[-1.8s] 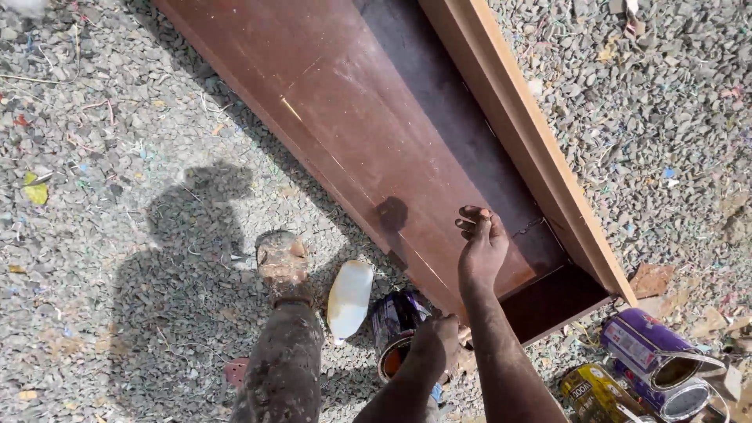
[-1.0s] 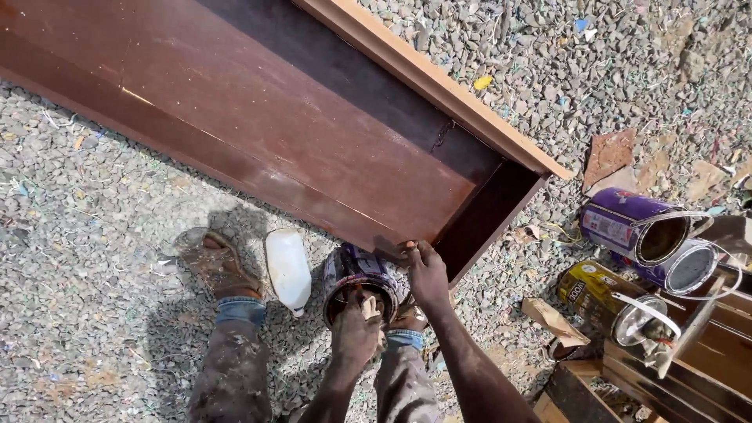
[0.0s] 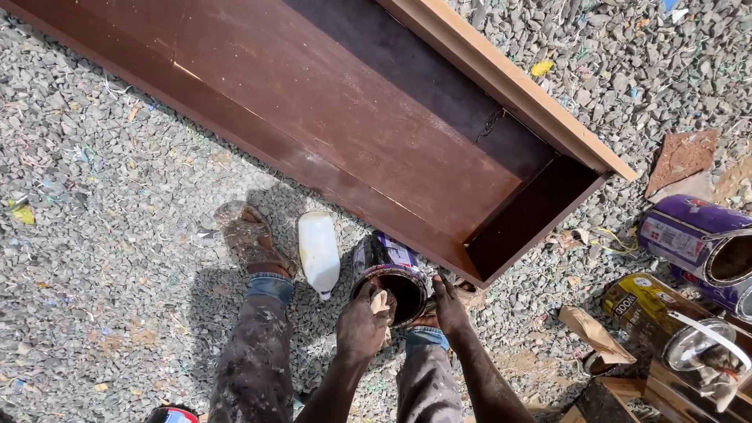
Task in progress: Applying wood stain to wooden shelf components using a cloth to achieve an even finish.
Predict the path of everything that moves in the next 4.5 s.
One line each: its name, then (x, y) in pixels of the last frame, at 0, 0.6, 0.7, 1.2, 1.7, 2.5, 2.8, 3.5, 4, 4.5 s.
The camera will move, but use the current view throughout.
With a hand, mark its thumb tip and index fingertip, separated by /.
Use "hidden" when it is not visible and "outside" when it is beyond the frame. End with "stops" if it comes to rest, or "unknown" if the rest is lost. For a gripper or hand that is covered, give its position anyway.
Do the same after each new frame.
purple stain can with white handle: (390, 280) (390, 280) (390, 280) (390, 280) (371, 289) (140, 214) (168, 197) (110, 60) outside outside
stain-soaked beige cloth wad: (382, 304) (388, 306) (385, 308) (399, 337) (355, 348) (99, 282) (114, 276) (62, 25) hidden outside
left hand: (385, 321)/(372, 321) (385, 322)/(378, 311) (385, 323)/(375, 301) (404, 352)/(389, 302) (360, 357)/(359, 327) (87, 255)/(90, 225) (76, 259)/(109, 252) (42, 2)/(49, 22) unknown
right hand: (439, 277)/(439, 276) (426, 276)/(432, 264) (429, 274)/(431, 267) (421, 310)/(422, 312) (377, 226)/(386, 248) (187, 230)/(205, 241) (55, 121)/(92, 154) outside outside outside

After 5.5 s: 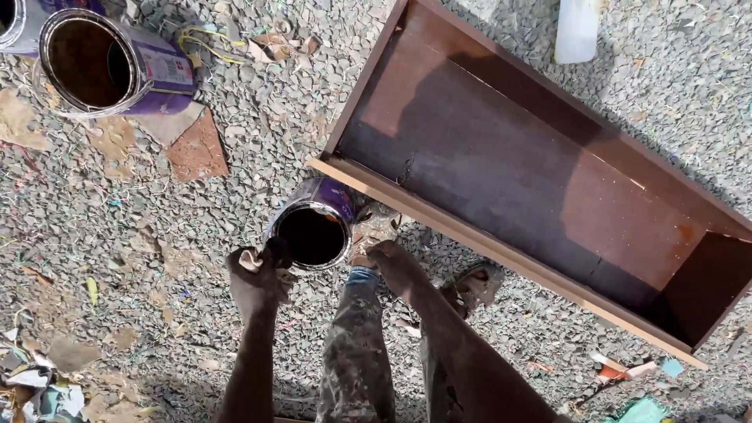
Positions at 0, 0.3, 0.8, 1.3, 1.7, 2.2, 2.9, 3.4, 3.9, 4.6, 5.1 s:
stain-soaked beige cloth wad: (266, 261) (314, 244) (320, 241) (395, 173) (413, 173) (461, 206) (367, 152) (363, 156) (360, 157) (312, 265) (315, 243)
left hand: (282, 257)/(261, 256) (324, 255)/(309, 230) (322, 227)/(324, 240) (425, 178)/(403, 166) (409, 176)/(397, 178) (450, 209)/(444, 212) (378, 160)/(355, 167) (378, 167)/(358, 165) (358, 180)/(345, 173) (327, 262)/(316, 248) (318, 233)/(322, 250)
right hand: (368, 252)/(369, 253) (358, 238)/(357, 238) (440, 215)/(413, 234) (497, 204)/(477, 210) (477, 202)/(470, 205) (477, 217)/(474, 206) (470, 207)/(468, 208) (475, 208)/(470, 207) (487, 211)/(481, 201) (464, 225)/(453, 214) (527, 215)/(517, 216)

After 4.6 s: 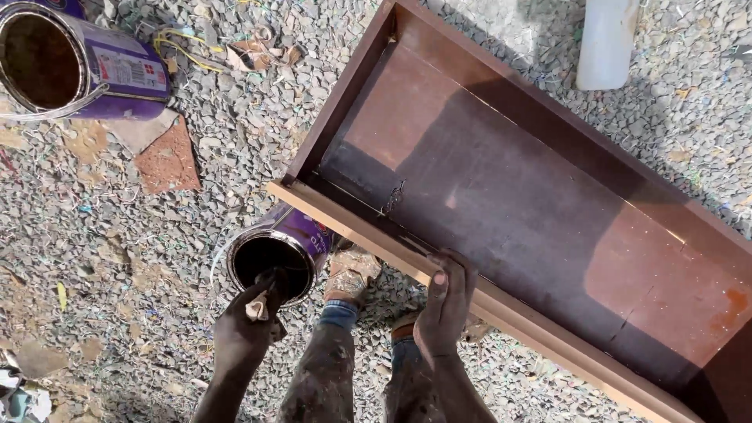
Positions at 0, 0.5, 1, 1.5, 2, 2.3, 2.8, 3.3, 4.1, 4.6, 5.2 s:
stain-soaked beige cloth wad: (263, 303) (276, 275) (461, 249) (444, 230) (552, 300) (412, 216) (500, 296) (539, 293) (526, 300) (226, 232) (177, 315)
left hand: (281, 301)/(273, 281) (282, 263)/(282, 284) (484, 250)/(467, 244) (451, 234)/(429, 231) (553, 296)/(529, 298) (425, 216)/(390, 220) (482, 304)/(477, 296) (526, 304)/(522, 298) (507, 304)/(498, 301) (233, 244)/(239, 220) (198, 300)/(189, 304)
right hand: (445, 278)/(436, 260) (535, 268)/(522, 267) (589, 305)/(579, 307) (589, 309)/(578, 303) (591, 315)/(576, 310) (585, 313)/(574, 305) (591, 316)/(577, 308) (604, 318)/(586, 309) (601, 315)/(584, 308) (591, 312)/(584, 306) (310, 331)/(314, 319)

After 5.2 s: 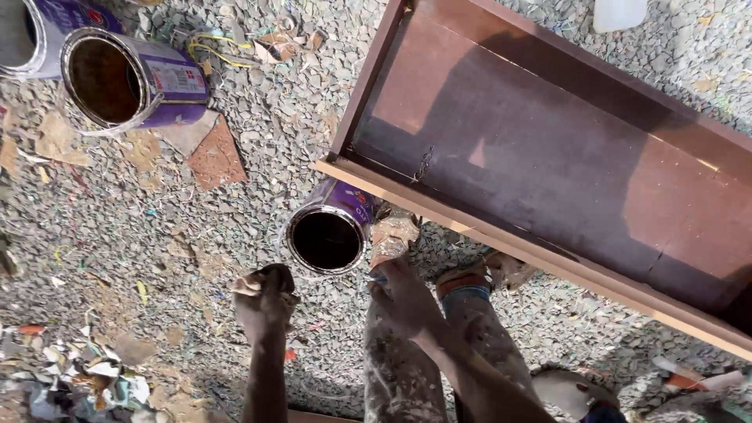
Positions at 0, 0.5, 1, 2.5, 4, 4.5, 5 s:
purple stain can with white handle: (330, 229) (330, 229) (343, 244) (489, 288) stops
stain-soaked beige cloth wad: (263, 286) (296, 265) (325, 304) (498, 294) (494, 196) (607, 248) (566, 233)
left hand: (278, 272)/(269, 277) (307, 254)/(305, 263) (337, 306)/(333, 283) (497, 310)/(496, 280) (506, 200)/(480, 200) (613, 252)/(590, 250) (563, 240)/(547, 234)
right hand: (375, 285)/(376, 277) (424, 277)/(432, 275) (626, 330)/(599, 316) (577, 300)/(561, 293) (707, 287)/(696, 278) (712, 287)/(696, 277) (729, 287)/(702, 277)

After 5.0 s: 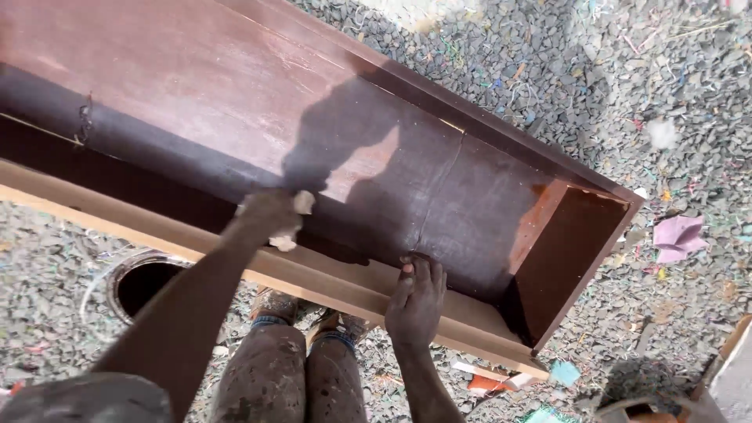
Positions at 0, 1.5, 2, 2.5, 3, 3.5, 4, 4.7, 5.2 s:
stain-soaked beige cloth wad: (296, 216) (141, 333) (180, 295) (209, 298) (419, 273) (479, 288) (467, 280) (518, 308) (433, 270)
left hand: (288, 225)/(274, 218) (155, 346)/(149, 311) (173, 277)/(191, 297) (226, 276)/(238, 278) (456, 271)/(437, 261) (489, 305)/(476, 300) (473, 285)/(459, 283) (523, 320)/(510, 315) (421, 271)/(412, 269)
right hand: (409, 271)/(400, 260) (360, 288)/(366, 271) (181, 327)/(163, 312) (429, 335)/(426, 319) (569, 326)/(578, 321) (585, 327)/(563, 318) (585, 328)/(567, 317) (579, 337)/(573, 319) (569, 327)/(568, 315)

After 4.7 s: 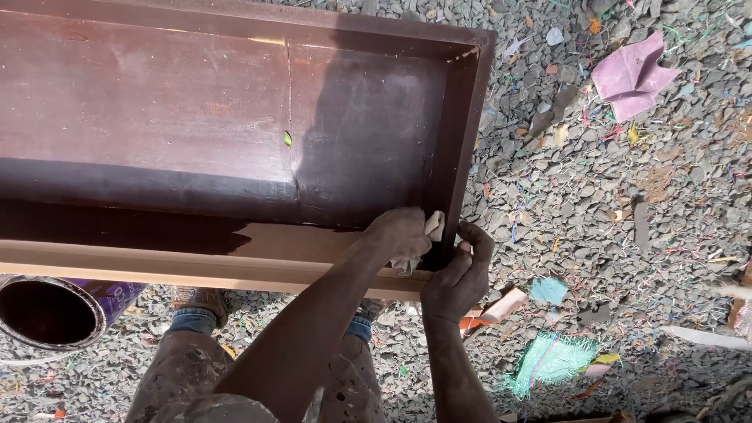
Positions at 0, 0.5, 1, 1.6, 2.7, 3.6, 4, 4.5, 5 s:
stain-soaked beige cloth wad: (428, 233) (348, 217) (372, 213) (200, 211) (314, 238) outside (77, 286) outside (233, 250)
left hand: (431, 245)/(426, 243) (333, 222)/(324, 223) (368, 227)/(349, 222) (209, 227)/(192, 230) (306, 244)/(300, 261) (14, 345)/(12, 330) (89, 286)/(95, 302) outside (258, 261)/(272, 246)
right hand: (471, 247)/(466, 227) (459, 238)/(463, 224) (456, 235)/(461, 223) (456, 237)/(459, 227) (466, 237)/(459, 226) (48, 333)/(33, 318) (100, 331)/(80, 313) (25, 355)/(40, 330) (464, 299)/(475, 284)

